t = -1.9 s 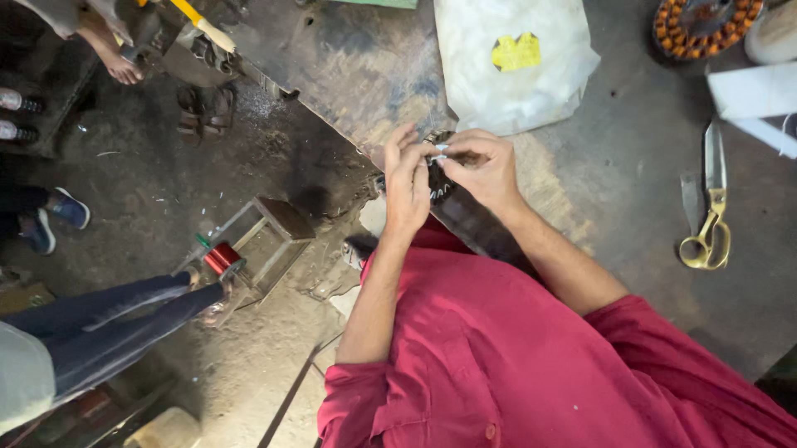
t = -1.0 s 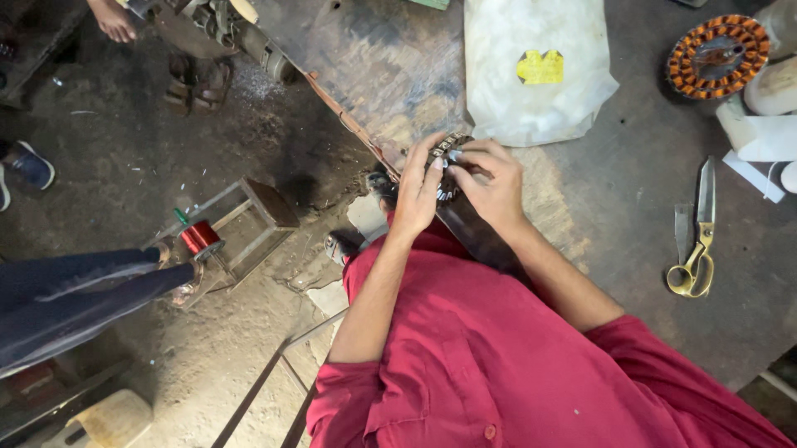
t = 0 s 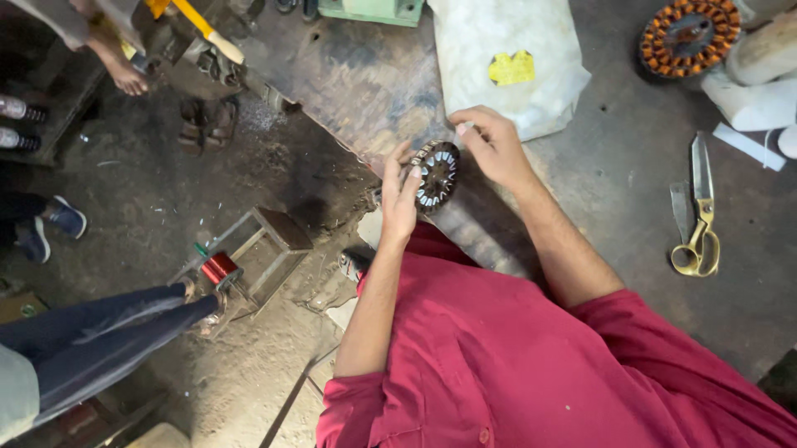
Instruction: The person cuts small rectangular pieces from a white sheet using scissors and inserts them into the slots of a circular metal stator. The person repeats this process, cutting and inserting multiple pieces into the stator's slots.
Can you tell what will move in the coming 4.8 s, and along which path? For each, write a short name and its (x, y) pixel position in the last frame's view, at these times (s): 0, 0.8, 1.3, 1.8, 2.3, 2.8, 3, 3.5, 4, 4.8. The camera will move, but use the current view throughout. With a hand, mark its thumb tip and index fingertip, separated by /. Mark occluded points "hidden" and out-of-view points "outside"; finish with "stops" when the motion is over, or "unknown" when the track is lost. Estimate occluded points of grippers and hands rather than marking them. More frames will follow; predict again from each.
round slotted metal stator with shaft: (435, 177) (476, 210) (477, 220) (470, 213) (463, 187) (472, 197) (484, 200) (514, 161) (488, 168) outside
white plastic bag with yellow label: (509, 67) (509, 67) (509, 67) (509, 67) (511, 78) (577, 55) (676, 122) (749, 233) (689, 252) (642, 287)
left hand: (417, 170)/(407, 141) (472, 235)/(475, 188) (481, 249)/(465, 184) (479, 240)/(464, 181) (459, 201)/(464, 181) (465, 194)/(473, 170) (481, 190)/(495, 170) (507, 152)/(509, 115) (465, 160)/(463, 122) (460, 263)/(445, 229)
right hand: (461, 129)/(454, 122) (500, 152)/(495, 142) (496, 159)/(484, 162) (508, 160)/(506, 151) (544, 141)/(570, 107) (669, 76)/(682, 54) (749, 178)/(764, 120) (687, 259)/outside (657, 250)/(704, 279) (609, 310)/(647, 309)

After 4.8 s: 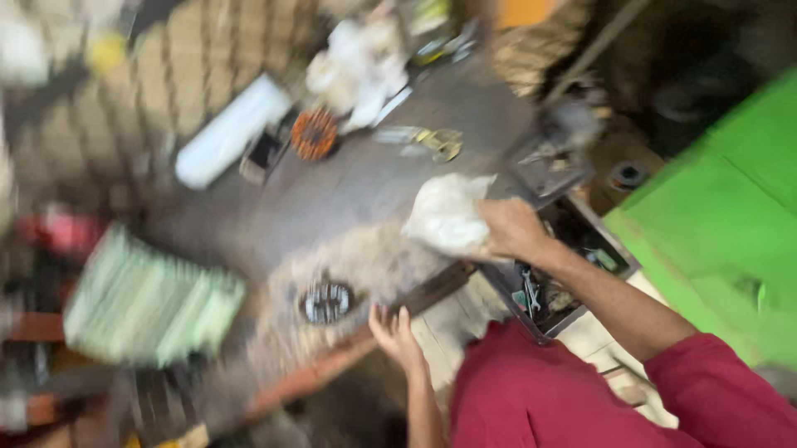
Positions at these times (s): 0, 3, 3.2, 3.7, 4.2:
white plastic bag with yellow label: (451, 215) outside outside outside outside
left hand: (404, 312)/(377, 306) outside outside outside outside
right hand: (470, 239)/(480, 216) outside outside outside outside

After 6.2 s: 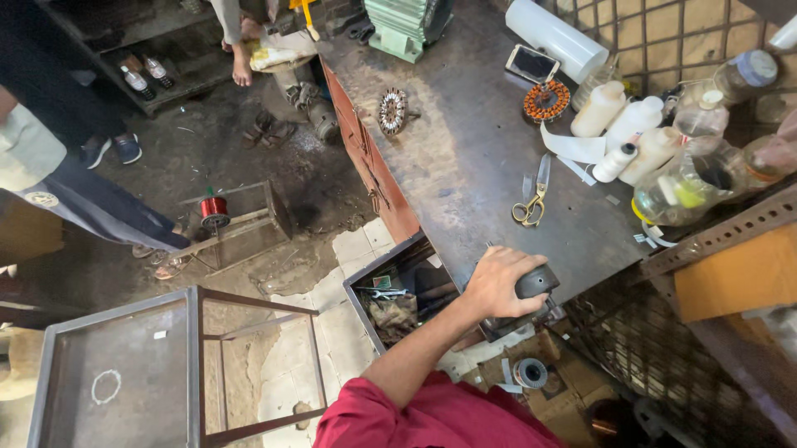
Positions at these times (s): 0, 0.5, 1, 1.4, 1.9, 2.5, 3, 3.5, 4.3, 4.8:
long white insulation strip: (577, 169) (577, 169) (577, 169) (577, 169) (577, 169) (577, 169) (577, 169) (665, 258) (610, 239) (457, 221)
left hand: (541, 298)/(543, 260) (426, 218)/(424, 188) (208, 184)/(201, 173) (177, 161)/(167, 145) (366, 151)/(386, 133) (358, 225)/(363, 204) (424, 194)/(433, 178) (426, 202)/(430, 188) (456, 185)/(460, 173) (465, 197)/(468, 188)

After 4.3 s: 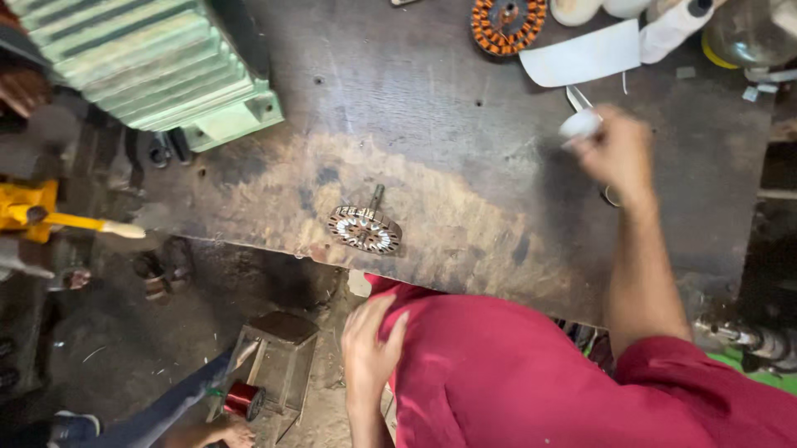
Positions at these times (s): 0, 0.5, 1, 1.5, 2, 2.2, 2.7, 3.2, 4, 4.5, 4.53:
large brass-handled scissors: (593, 139) (593, 139) (647, 184) (656, 191) (466, 312) (460, 309) (440, 331) (450, 285) (448, 223) (529, 286) (527, 290)
long white insulation strip: (579, 126) (423, 295) (391, 279) (369, 291) (390, 317) (386, 320) (358, 347) (346, 375) (433, 321) (467, 212) (470, 208)
left hand: (404, 311)/(389, 292) (421, 294)/(409, 279) (388, 286)/(386, 269) (381, 303)/(370, 294) (387, 326)/(389, 323) (387, 336)/(387, 327) (365, 364)/(363, 356) (358, 388)/(356, 383) (439, 301)/(430, 278) (433, 214)/(428, 202) (434, 212)/(430, 201)
right hand: (568, 144)/(571, 125) (451, 294)/(449, 266) (644, 247)/(656, 217) (634, 230)/(647, 227) (536, 313)/(501, 338) (525, 313)/(496, 338) (490, 335)/(482, 352) (480, 323)/(473, 320) (457, 283)/(455, 266) (571, 317)/(550, 322) (571, 324)/(552, 327)

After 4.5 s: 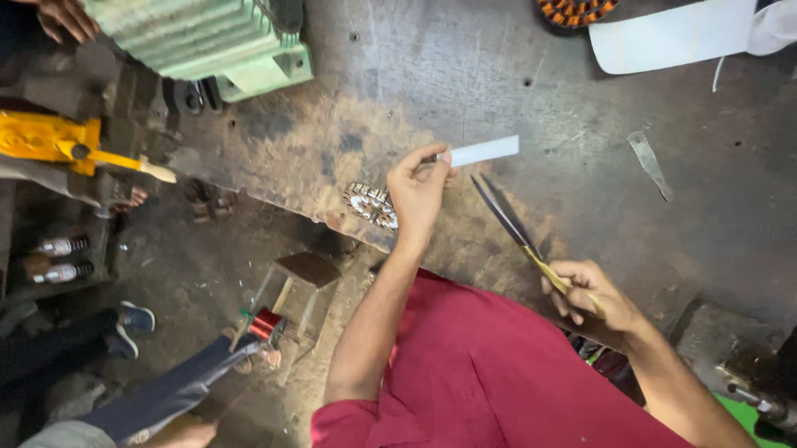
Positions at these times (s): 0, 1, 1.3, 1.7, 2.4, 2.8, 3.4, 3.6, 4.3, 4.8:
large brass-handled scissors: (529, 250) (513, 234) (513, 236) (512, 237) (514, 240) (518, 237) (531, 171) stops
long white insulation strip: (483, 151) (510, 156) (509, 159) (506, 159) (507, 160) (498, 146) (492, 135) stops
small white insulation piece: hidden hidden hidden hidden hidden (470, 174) (476, 215) (453, 207) (388, 202) (381, 195)
left hand: (446, 156)/(443, 145) (459, 174)/(464, 164) (456, 176)/(463, 164) (452, 179)/(460, 166) (453, 183)/(461, 169) (458, 176)/(460, 169) (466, 219)/(465, 201) (412, 211)/(404, 197) (373, 217)/(364, 207) (373, 210)/(369, 202)
right hand: (567, 290)/(547, 292) (532, 276)/(529, 276) (532, 276)/(529, 277) (531, 278)/(529, 278) (524, 283)/(527, 282) (529, 275)/(532, 274) (488, 224)/(484, 205) (461, 213)/(458, 202) (398, 207)/(396, 202) (386, 199)/(390, 200)

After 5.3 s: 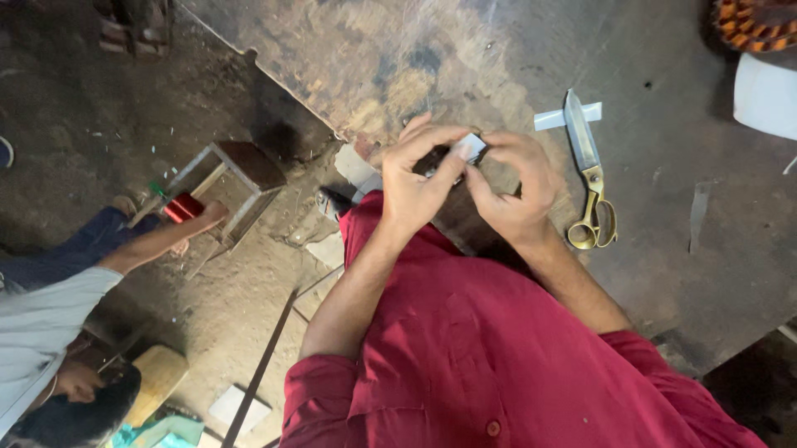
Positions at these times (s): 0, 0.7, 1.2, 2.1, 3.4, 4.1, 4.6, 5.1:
large brass-handled scissors: (593, 178) (598, 179) (489, 195) (485, 185) (588, 128) stops
small white insulation piece: (470, 147) (430, 124) (433, 122) (434, 134) (489, 153) (462, 148) (457, 145) (451, 143)
left hand: (459, 149)/(459, 126) (429, 129)/(427, 111) (433, 129)/(431, 115) (432, 139)/(427, 126) (480, 155)/(492, 138) (431, 145)/(436, 121) (434, 142)/(433, 116) (433, 139)/(433, 113)
right hand: (473, 162)/(498, 145) (595, 225)/(610, 222) (488, 241)/(513, 232) (478, 235)/(516, 226) (506, 156)/(501, 135) (469, 159)/(473, 156) (460, 147)/(466, 148) (459, 149)/(459, 140)

